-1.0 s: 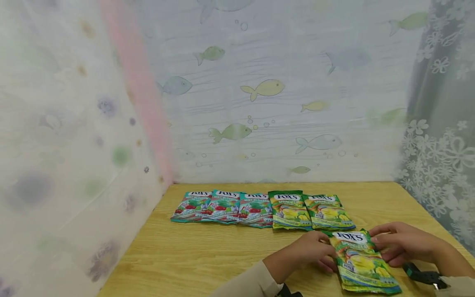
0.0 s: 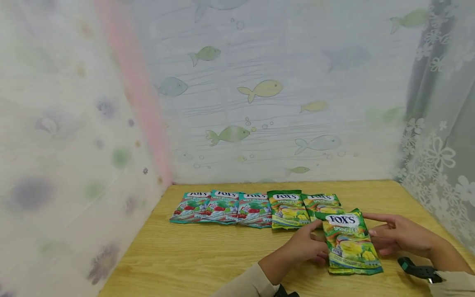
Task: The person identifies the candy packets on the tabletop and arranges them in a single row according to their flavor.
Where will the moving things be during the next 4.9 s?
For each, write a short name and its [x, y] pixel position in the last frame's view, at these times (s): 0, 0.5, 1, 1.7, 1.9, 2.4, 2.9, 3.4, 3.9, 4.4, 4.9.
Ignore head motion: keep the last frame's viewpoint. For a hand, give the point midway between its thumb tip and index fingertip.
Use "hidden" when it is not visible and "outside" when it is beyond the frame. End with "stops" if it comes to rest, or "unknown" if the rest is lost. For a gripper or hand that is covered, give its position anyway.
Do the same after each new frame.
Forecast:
green and yellow Fox's candy packet: [350, 241] [345, 226] [341, 212] [344, 197] [347, 194] [355, 190] [360, 192] [362, 199] [360, 206] [363, 209] [364, 210]
left hand: [324, 233] [324, 222] [320, 210] [322, 196] [324, 194] [332, 195] [339, 196] [342, 200] [342, 208] [345, 208] [350, 219]
right hand: [366, 222] [361, 208] [358, 203] [361, 190] [363, 189] [371, 186] [376, 188] [378, 194] [374, 202] [382, 205] [381, 207]

